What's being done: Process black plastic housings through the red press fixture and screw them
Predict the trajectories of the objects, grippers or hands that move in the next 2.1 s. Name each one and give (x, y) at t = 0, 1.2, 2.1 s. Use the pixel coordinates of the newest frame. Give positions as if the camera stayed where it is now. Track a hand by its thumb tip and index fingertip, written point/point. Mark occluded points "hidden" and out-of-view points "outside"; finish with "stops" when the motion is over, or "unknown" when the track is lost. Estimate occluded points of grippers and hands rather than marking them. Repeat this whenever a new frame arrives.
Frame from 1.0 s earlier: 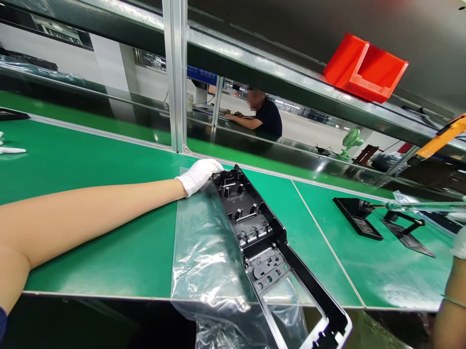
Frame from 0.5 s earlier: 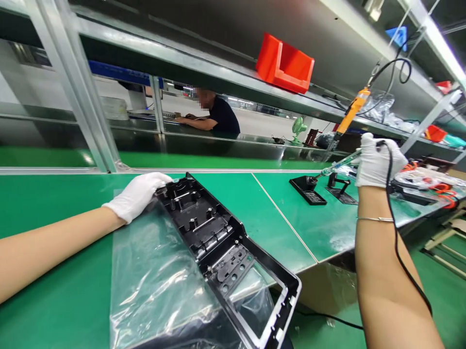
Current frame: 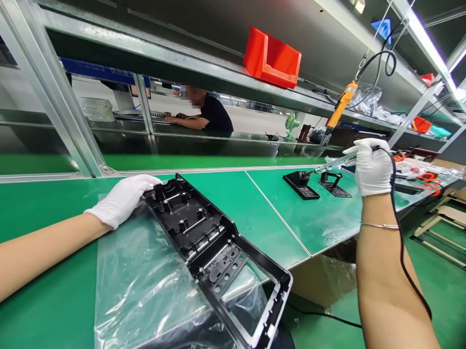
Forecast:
corded soldering iron: (347, 158) (347, 164) (336, 176)
right hand: (364, 142)/(354, 143) (361, 158)/(359, 145) (316, 208)/(310, 207)

